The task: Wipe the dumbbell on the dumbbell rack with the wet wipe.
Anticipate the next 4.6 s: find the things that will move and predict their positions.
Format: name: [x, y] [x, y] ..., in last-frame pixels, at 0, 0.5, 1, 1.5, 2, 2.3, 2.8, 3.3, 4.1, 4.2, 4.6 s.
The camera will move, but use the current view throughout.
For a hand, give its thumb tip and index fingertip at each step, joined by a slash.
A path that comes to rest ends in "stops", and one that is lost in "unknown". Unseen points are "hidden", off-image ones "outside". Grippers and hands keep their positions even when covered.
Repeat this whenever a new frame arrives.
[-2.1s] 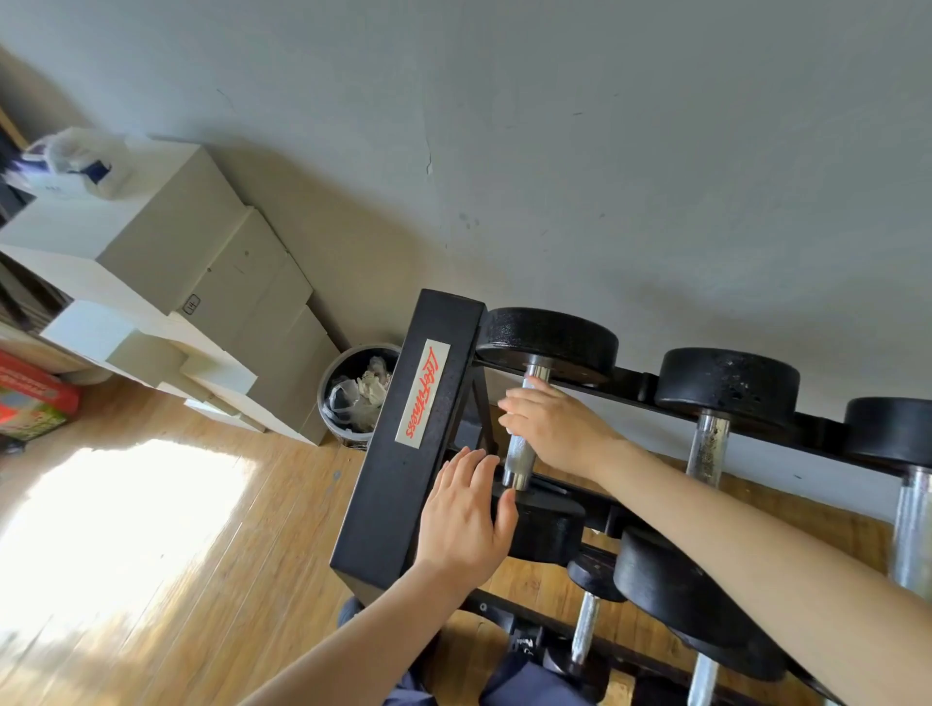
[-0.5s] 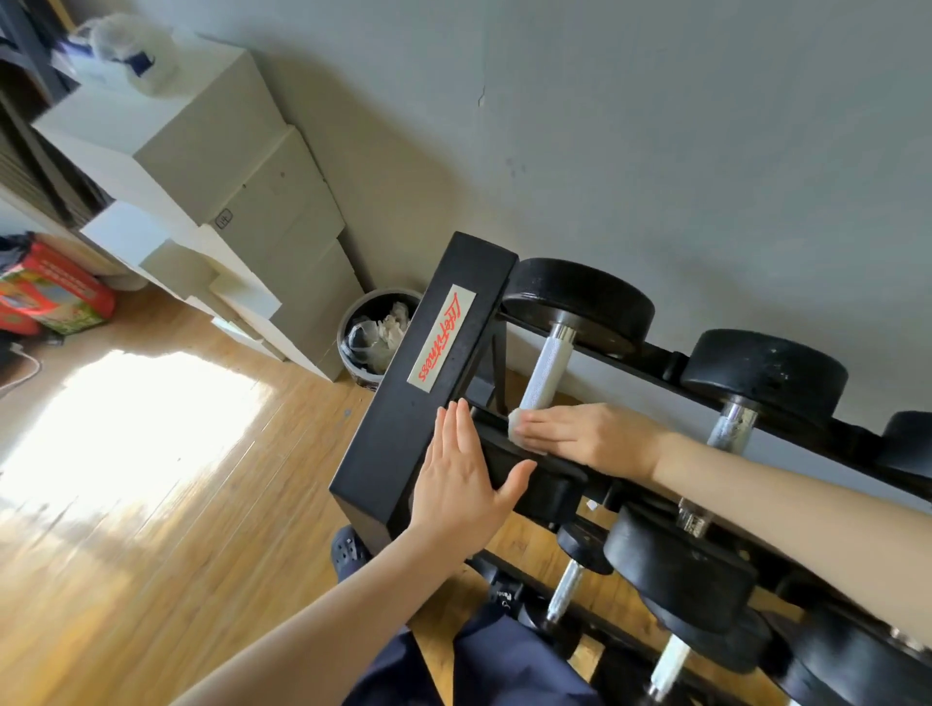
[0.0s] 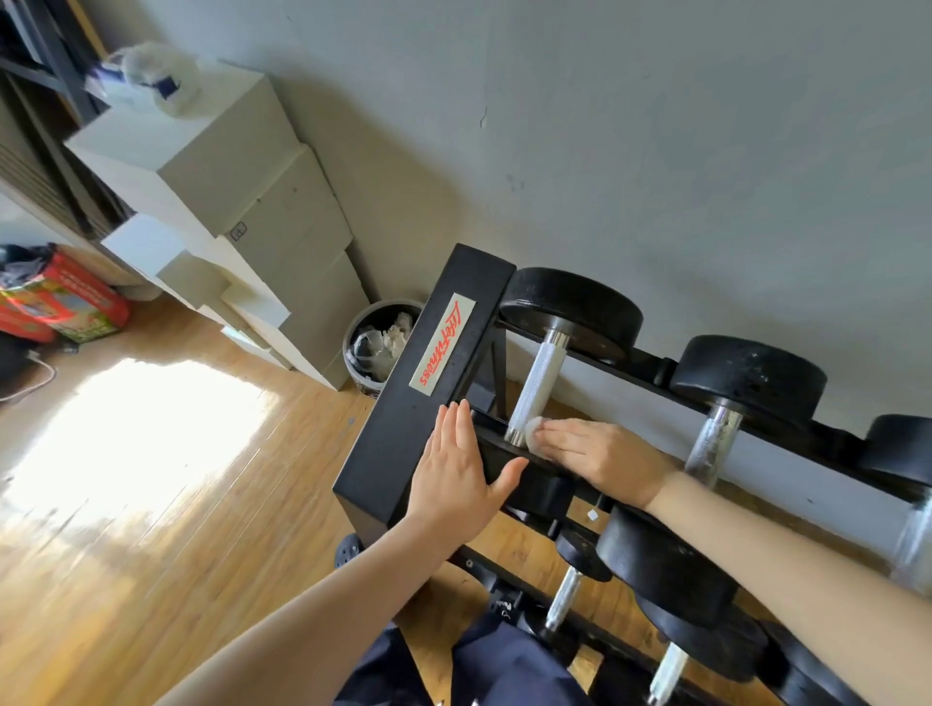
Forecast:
small white wet wipe: [534, 434] [613, 438] [744, 478] [786, 375] [732, 375] [697, 366] [708, 358] [724, 354] [766, 368] [771, 370] [794, 378]
left hand: [519, 450]/[462, 391] [519, 451]/[467, 387] [644, 485]/[625, 390] [752, 449]/[727, 359] [677, 357]/[665, 284] [663, 357]/[652, 279] [666, 363]/[654, 278] [673, 365]/[653, 284] [662, 365]/[657, 286] stops
right hand: [557, 453]/[537, 438] [638, 489]/[620, 444] [765, 536]/[760, 489] [797, 421]/[805, 380] [734, 418]/[758, 366] [691, 398]/[713, 354] [713, 388]/[720, 359] [720, 368]/[739, 350] [759, 389]/[805, 354] [709, 396]/[725, 345] [784, 393]/[821, 369]

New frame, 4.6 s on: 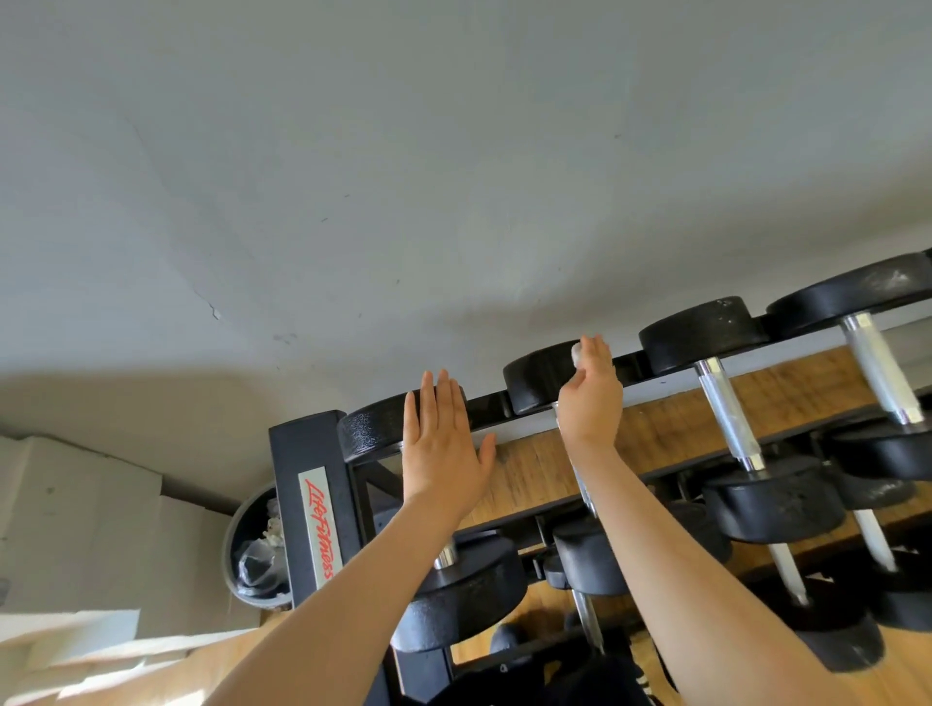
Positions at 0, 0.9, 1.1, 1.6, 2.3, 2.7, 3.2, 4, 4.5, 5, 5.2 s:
small white wet wipe: [577, 354] [651, 534] [571, 568] [594, 555] [626, 537] [647, 522] [598, 537] [639, 545] [592, 439] hidden hidden
left hand: [494, 418]/[448, 364] [606, 543]/[578, 462] [593, 577]/[578, 494] [598, 585]/[577, 492] [592, 602]/[582, 494] [589, 602]/[579, 493] [593, 599]/[581, 497] [603, 557]/[577, 477] [616, 538]/[552, 491] [616, 540]/[552, 517] [627, 529]/[550, 517]
right hand: [579, 368]/[586, 337] [664, 550]/[648, 514] [583, 572]/[566, 541] [608, 571]/[587, 529] [621, 551]/[631, 518] [652, 541]/[657, 503] [605, 562]/[599, 522] [652, 560]/[637, 525] [615, 462]/[591, 444] [603, 457]/[567, 478] [616, 475]/[588, 491]

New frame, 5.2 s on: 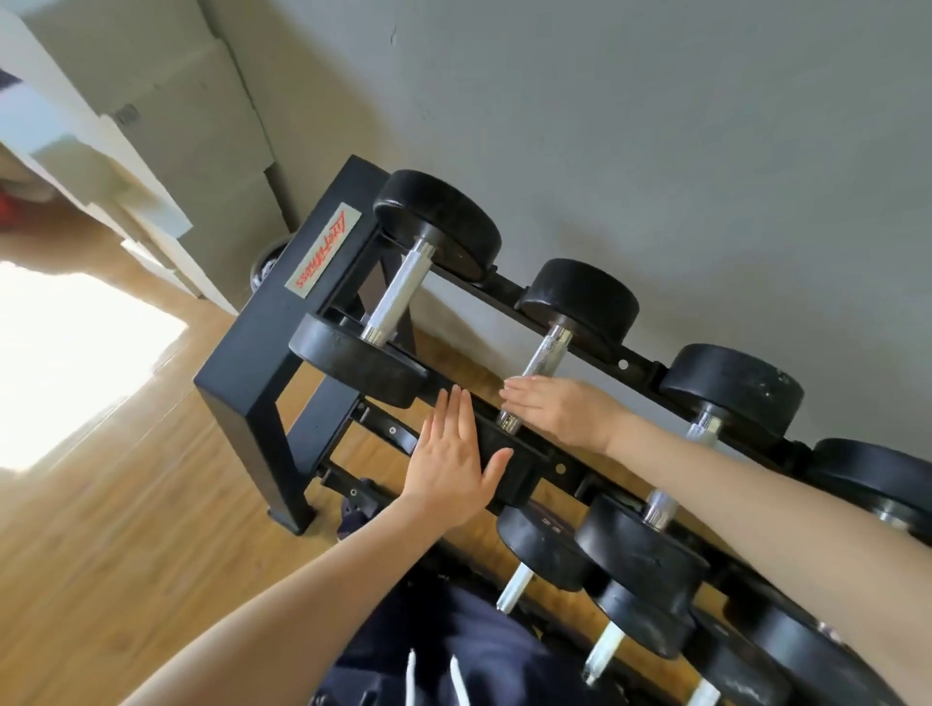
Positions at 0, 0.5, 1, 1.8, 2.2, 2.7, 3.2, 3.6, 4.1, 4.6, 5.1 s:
small white wet wipe: hidden hidden hidden hidden hidden [527, 396] [528, 387] [529, 380] [549, 382] [568, 384] [588, 386]
right hand: [544, 422]/[511, 406] [553, 381]/[532, 357] [531, 429]/[503, 411] [517, 413]/[504, 390] [544, 382]/[521, 361] [508, 410]/[501, 392] [499, 377]/[514, 387] [486, 388]/[524, 387] [501, 378]/[516, 376] [492, 384]/[517, 393] [604, 363]/[591, 375]

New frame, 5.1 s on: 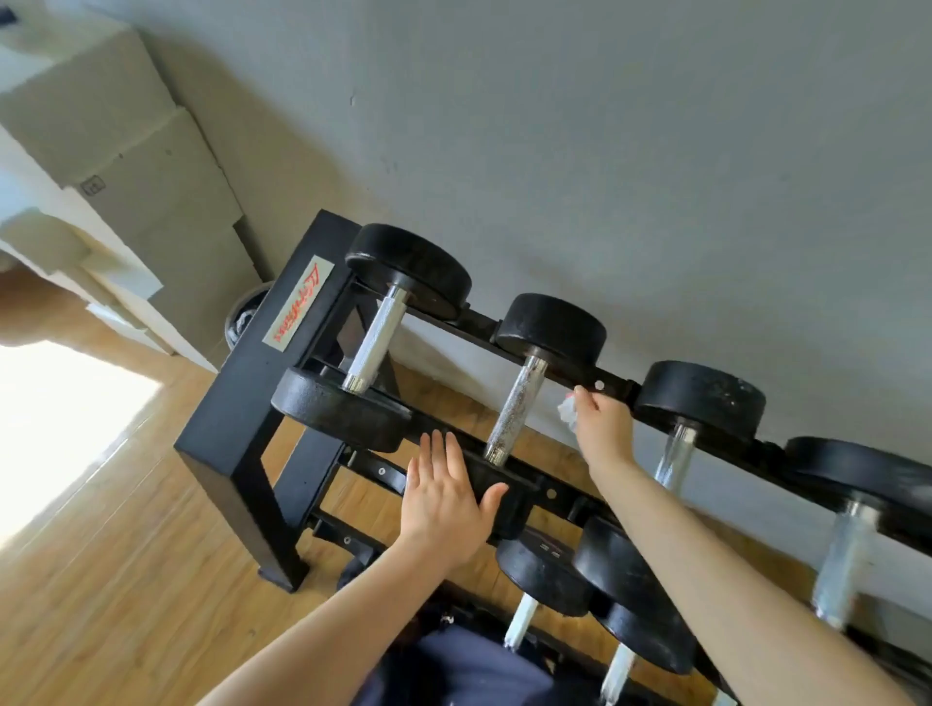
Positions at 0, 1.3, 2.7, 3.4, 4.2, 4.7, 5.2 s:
small white wet wipe: [568, 412] [530, 406] [535, 404] [521, 434] [526, 455] [495, 457] hidden
right hand: [581, 388]/[570, 400] [522, 368]/[523, 384] [516, 378]/[517, 384] [501, 435]/[504, 428] [524, 451]/[515, 429] [523, 450]/[486, 448] [513, 448]/[486, 447]

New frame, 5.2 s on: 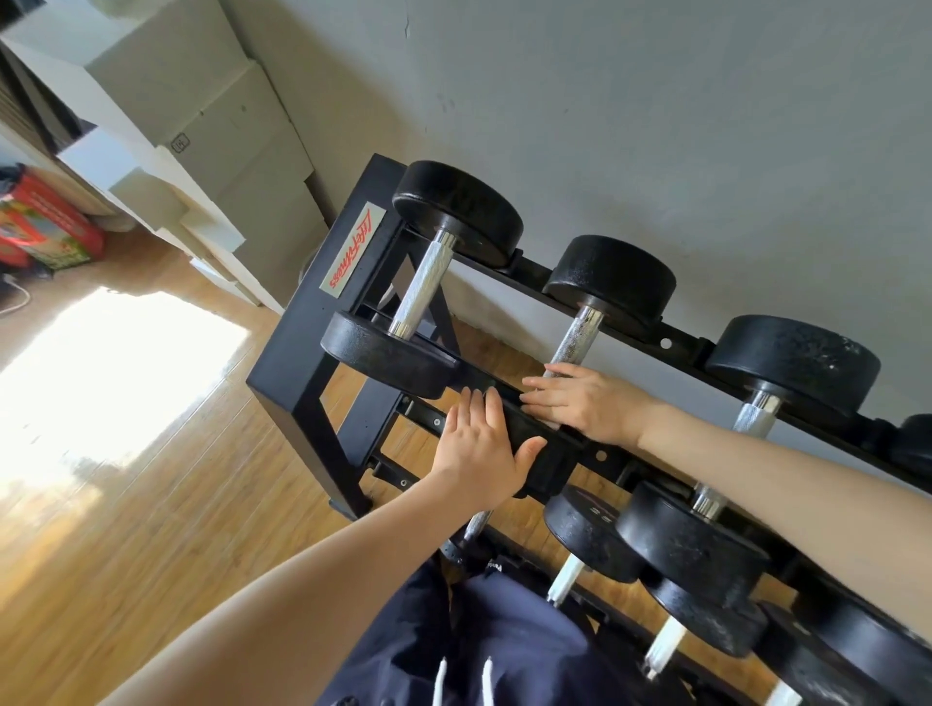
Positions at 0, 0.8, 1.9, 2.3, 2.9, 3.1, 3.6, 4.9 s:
small white wet wipe: hidden hidden [578, 330] [571, 324] [562, 315] [558, 312] [564, 317] [605, 378]
right hand: [557, 404]/[530, 402] [551, 402]/[527, 400] [575, 369]/[582, 326] [587, 351]/[596, 319] [606, 363]/[595, 327] [575, 346]/[561, 312] [579, 348]/[565, 323] [620, 418]/[610, 375]

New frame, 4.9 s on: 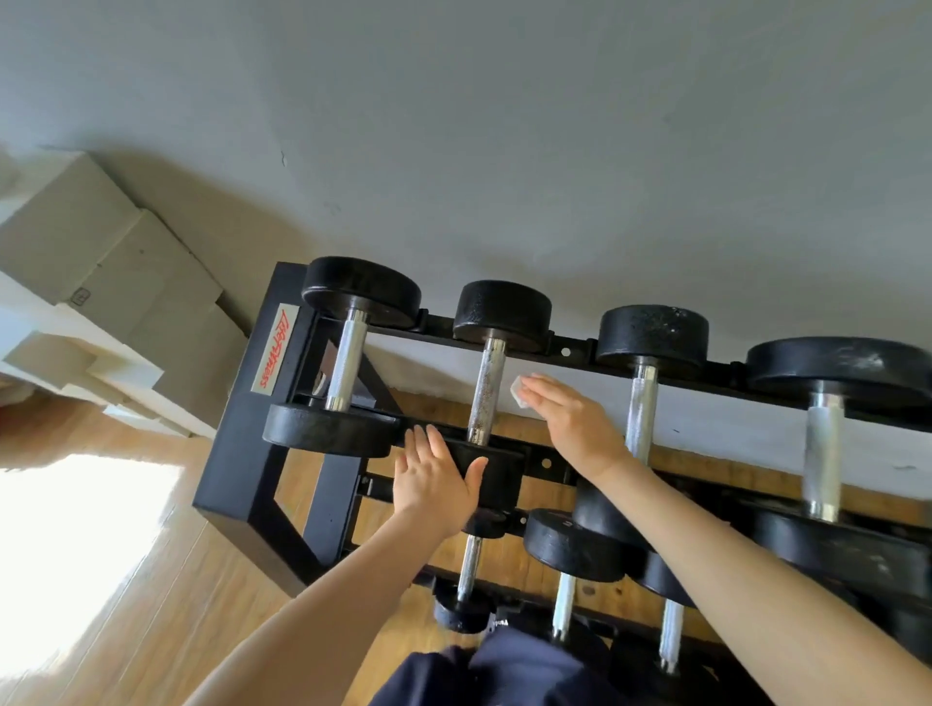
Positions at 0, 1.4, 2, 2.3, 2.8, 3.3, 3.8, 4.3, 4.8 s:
small white wet wipe: [520, 390] [659, 318] [643, 316] [635, 315] [645, 321] [681, 324] [682, 323] [641, 336] [632, 333]
left hand: [477, 453]/[427, 421] [669, 383]/[630, 320] [585, 342]/[581, 284] [555, 317]/[541, 264] stops
right hand: [543, 420]/[522, 386] [665, 342]/[658, 299] [658, 347]/[673, 310] [623, 344]/[641, 305] [635, 342]/[651, 307] [660, 338]/[689, 306] [655, 337]/[687, 308] [617, 360]/[639, 327] [627, 368]/[624, 339]

